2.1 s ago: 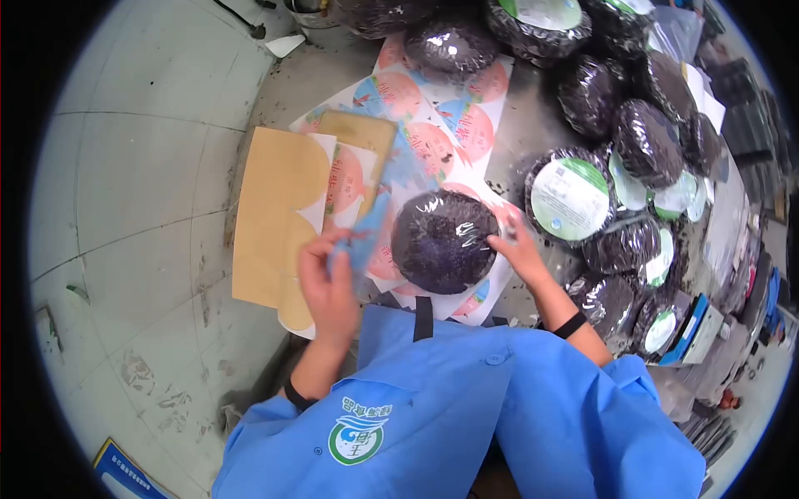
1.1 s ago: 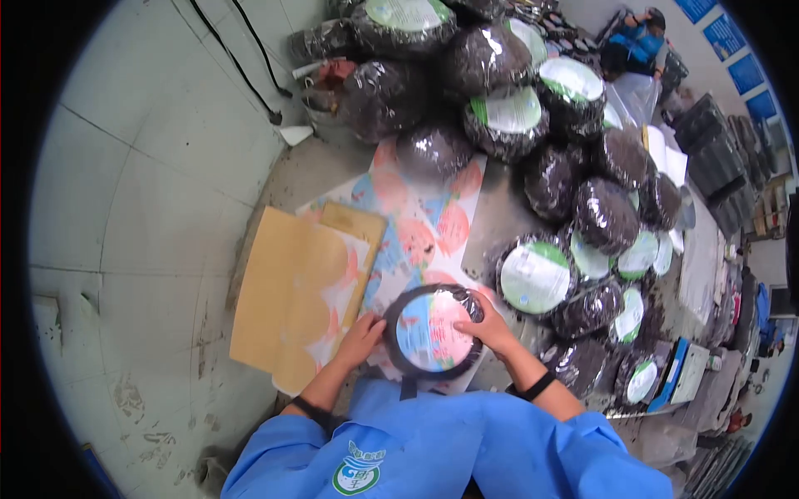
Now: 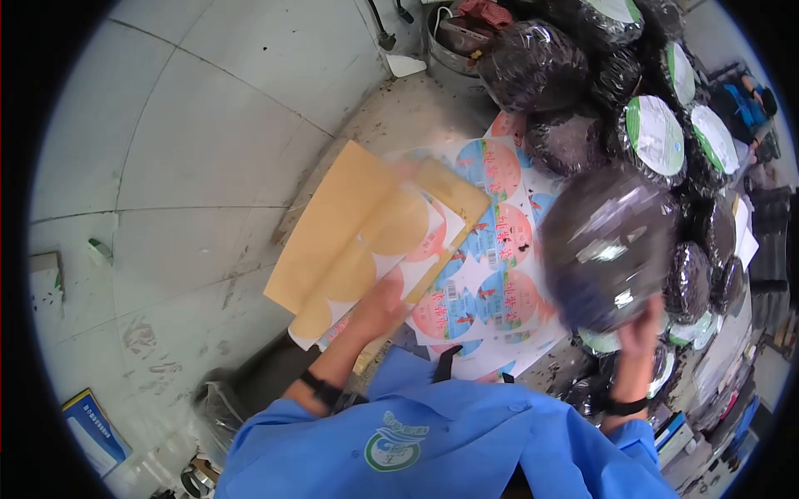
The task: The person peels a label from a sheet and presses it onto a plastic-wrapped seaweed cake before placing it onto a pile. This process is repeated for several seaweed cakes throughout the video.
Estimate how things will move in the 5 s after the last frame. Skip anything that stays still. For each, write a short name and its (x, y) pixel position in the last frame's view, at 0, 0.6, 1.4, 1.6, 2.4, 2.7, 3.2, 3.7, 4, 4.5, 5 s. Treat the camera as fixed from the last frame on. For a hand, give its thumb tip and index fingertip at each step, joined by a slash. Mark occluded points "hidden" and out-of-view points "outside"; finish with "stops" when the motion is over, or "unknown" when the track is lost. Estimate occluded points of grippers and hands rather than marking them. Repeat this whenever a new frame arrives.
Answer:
plastic-wrapped seaweed cake: (607, 249) (490, 334) (490, 334) (490, 334) (490, 334) (490, 334) (476, 337) hidden hidden hidden hidden
plastic-wrapped seaweed cake: (649, 142) (649, 142) (649, 142) (649, 142) (649, 142) (649, 142) (649, 142) (649, 142) (649, 145) (483, 355) (477, 373)
round pink and blue label: hidden (381, 280) (381, 280) (379, 278) (446, 395) (490, 348) (472, 338) hidden hidden hidden hidden
round pink and blue label: hidden hidden hidden hidden (343, 329) (343, 329) (343, 329) (343, 329) (343, 329) (343, 329) (375, 352)
left hand: (400, 303)/(397, 279) (358, 265)/(358, 265) (350, 255)/(347, 255) (350, 254)/(348, 256) (423, 389)/(422, 387) (466, 330)/(459, 327) (433, 323)/(433, 303) (324, 298)/(325, 303) (317, 306)/(317, 309) (318, 309)/(317, 309) (348, 373)/(347, 369)
right hand: (647, 290)/(636, 265) outside outside outside (467, 392)/(475, 371) (509, 356)/(520, 350) (507, 349)/(526, 318) (700, 181)/(691, 189) (668, 177)/(652, 179) (489, 396)/(480, 377) (446, 425)/(452, 402)

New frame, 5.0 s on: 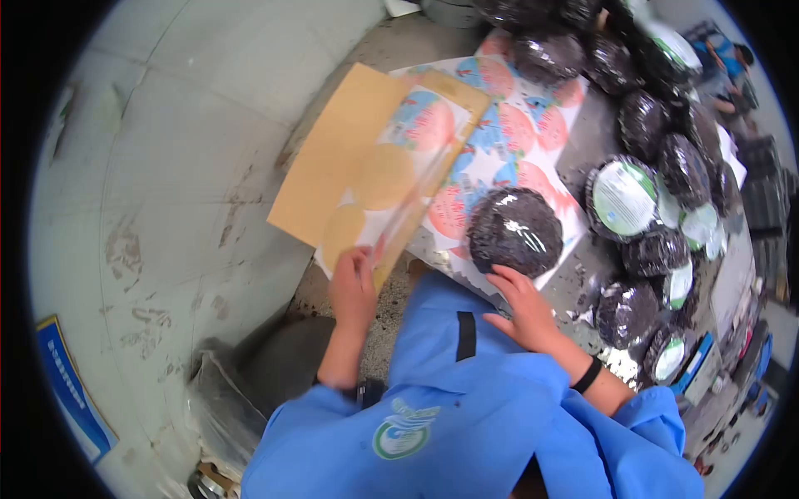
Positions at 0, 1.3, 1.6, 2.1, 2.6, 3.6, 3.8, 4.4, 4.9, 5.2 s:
plastic-wrapped seaweed cake: (514, 10) (514, 10) (514, 10) (512, 41) (519, 195) (513, 220) (526, 232) hidden hidden hidden
plastic-wrapped seaweed cake: outside outside outside outside outside outside outside (545, 156) (528, 239) (527, 242)
round pink and blue label: (397, 233) outside hidden hidden hidden hidden hidden hidden hidden hidden
round pink and blue label: (422, 121) (422, 121) (427, 121) (427, 120) (518, 162) (520, 215) (534, 223) hidden hidden hidden
label backing sheet: (385, 177) (385, 177) (385, 177) (385, 177) (385, 177) (385, 177) (385, 177) (385, 177) (345, 126) hidden
left hand: (367, 260)/(365, 257) (390, 145)/(381, 134) (400, 111)/(393, 111) (395, 105)/(392, 107) (493, 163)/(489, 164) (502, 221)/(486, 176) (472, 193)/(460, 158) (526, 192)/(545, 166) (315, 109)/(309, 91) (363, 165)/(359, 165)
right hand: (490, 314)/(494, 277) (690, 21)/(681, 14) outside (555, 17)/outside (575, 213)/(584, 199) (541, 229)/(558, 197) (569, 215)/(576, 176) (583, 145)/(582, 146) (558, 226)/(566, 212) (561, 233)/(566, 229)

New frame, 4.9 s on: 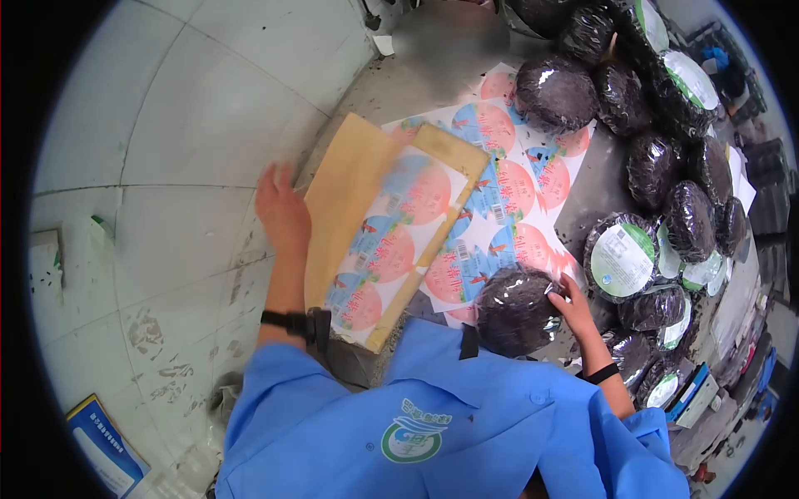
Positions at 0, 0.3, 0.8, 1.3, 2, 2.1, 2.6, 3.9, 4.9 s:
plastic-wrapped seaweed cake: (519, 311) (521, 307) (523, 308) (523, 308) (562, 330) (679, 156) hidden hidden hidden
plastic-wrapped seaweed cake: (622, 257) (622, 257) (622, 257) (622, 257) (622, 257) (622, 257) (606, 263) (493, 288) (512, 273)
round pink and blue label: (381, 248) (386, 249) (387, 254) (532, 349) (540, 323) (673, 153) hidden hidden hidden
round pink and blue label: (355, 303) (355, 303) (355, 303) (355, 303) (355, 303) (355, 303) (355, 303) (355, 304) (519, 282)
left hand: (304, 194)/(295, 175) (360, 235)/(355, 233) (366, 243)/(365, 244) (510, 318)/(503, 317) (404, 311)/(403, 304) (352, 294)/(347, 285) (326, 290)/(328, 291) (330, 283)/(329, 286) (492, 261)/(479, 243)
right hand: (551, 295)/(563, 274) (554, 298)/(562, 287) (559, 318)/(578, 299) (544, 344)/(551, 337) (599, 319)/(611, 271) (725, 262)/(719, 221) (626, 251)/(636, 228) (486, 390)/(482, 364) (535, 285)/(562, 273)

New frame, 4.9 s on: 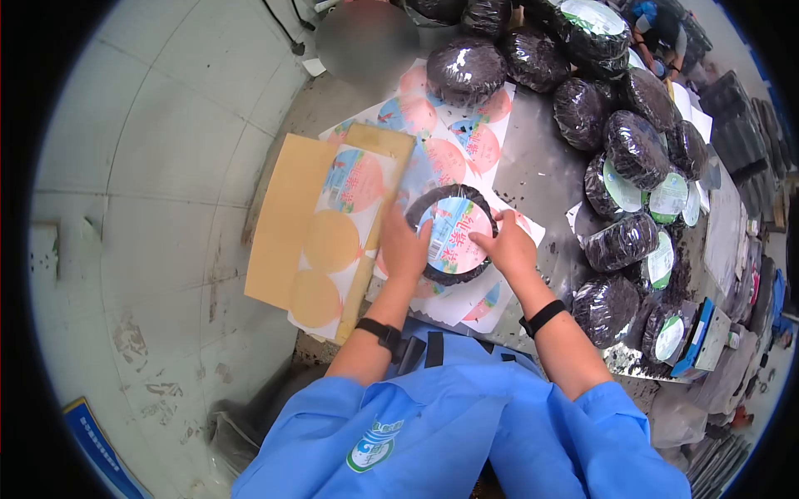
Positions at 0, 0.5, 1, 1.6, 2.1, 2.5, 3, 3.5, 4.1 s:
plastic-wrapped seaweed cake: (452, 233) (521, 41) hidden hidden hidden hidden hidden hidden hidden
plastic-wrapped seaweed cake: (466, 71) (466, 71) (466, 69) (463, 63) (416, 79) (418, 77) (466, 242) (466, 242) (463, 254)
round pink and blue label: (454, 235) (524, 55) hidden hidden hidden hidden hidden hidden hidden
round pink and blue label: (353, 181) (353, 181) (362, 190) (358, 189) (356, 166) (331, 227) (370, 244) (467, 262) (453, 253)
left hand: (425, 222)/(408, 208) (332, 173)/(330, 175) (326, 169)/(324, 173) (322, 169)/(320, 174) (331, 180)/(325, 183) (292, 216)/(287, 221) (325, 229)/(329, 225) (443, 242)/(437, 241) (444, 260)/(433, 237)
right hand: (476, 238)/(503, 222) (571, 33)/(558, 25) (498, 70)/(492, 88) (496, 92)/(513, 78) (457, 81)/(483, 86) (439, 78)/(448, 86) (501, 309)/(489, 284) (491, 272)/(497, 263) (487, 260)/(499, 237)

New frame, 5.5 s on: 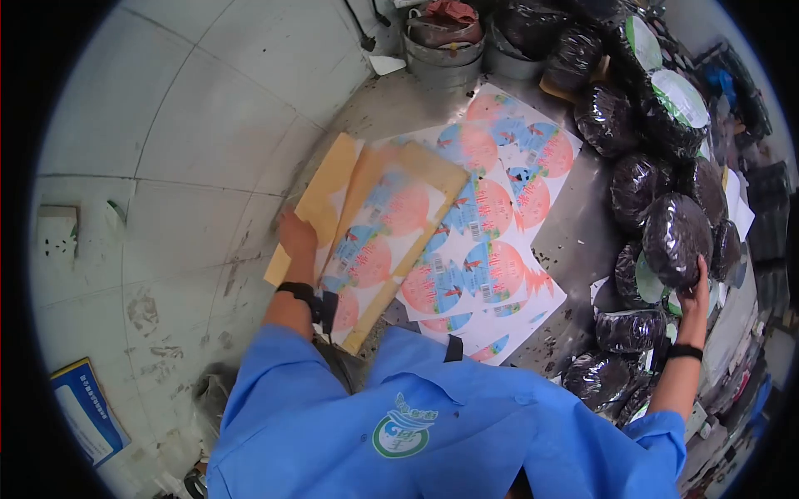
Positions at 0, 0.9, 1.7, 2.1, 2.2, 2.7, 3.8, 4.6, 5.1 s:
plastic-wrapped seaweed cake: (677, 241) (472, 290) (472, 290) (470, 315) (516, 302) hidden hidden hidden hidden
plastic-wrapped seaweed cake: outside outside outside outside outside outside (473, 274) stops
round pink and blue label: (362, 257) (363, 260) (474, 315) (471, 320) (504, 310) hidden hidden hidden hidden
round pink and blue label: (398, 203) (398, 203) (398, 203) (398, 203) (398, 203) (398, 203) (398, 203) (401, 202) (403, 225)
left hand: (313, 220)/(297, 211) (339, 242)/(337, 241) (449, 278)/(443, 273) (421, 290)/(421, 282) (400, 268)/(399, 260) (404, 196)/(387, 175) (372, 185)/(368, 186) (370, 183)/(369, 187) (380, 222)/(383, 220)
right hand: (701, 258)/(692, 261) (507, 331)/(533, 306) (499, 309)/(519, 300) (499, 313)/(520, 278) (539, 278)/(562, 231) (579, 2)/outside (530, 298)/(551, 273) (505, 357)/(528, 327) (490, 356)/(515, 324)

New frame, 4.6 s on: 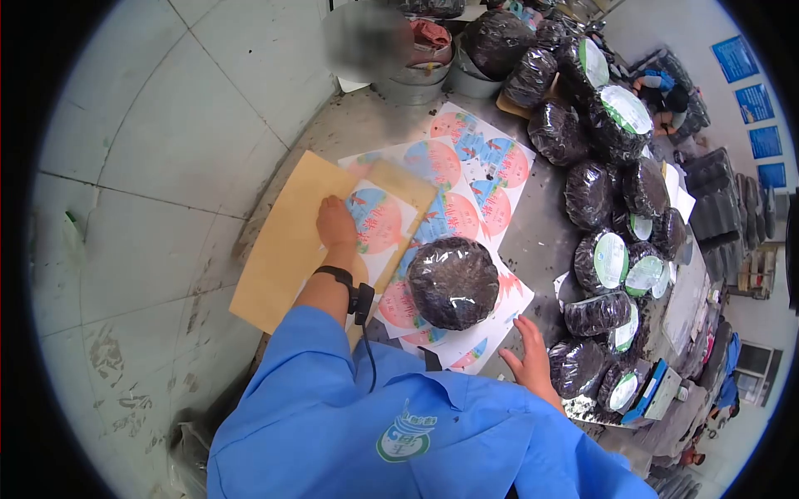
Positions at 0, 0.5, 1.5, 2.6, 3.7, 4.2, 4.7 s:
round pink and blue label: (373, 220) (387, 239) (461, 284) hidden hidden hidden hidden
round pink and blue label: (306, 325) (306, 325) (306, 325) (306, 325) (306, 325) (317, 329) (443, 334)
left hand: (340, 202)/(338, 206) (365, 238)/(365, 236) (412, 261)/(413, 262) (385, 171)/(381, 171) (287, 317)/(283, 317) (292, 327)/(291, 326) (420, 320)/(418, 316)
right hand: (501, 353)/(517, 321) (489, 354)/(506, 320) (488, 291)/(498, 275) (422, 4)/outside (502, 322)/(513, 304) (470, 367)/(480, 340) (464, 343)/(466, 332)

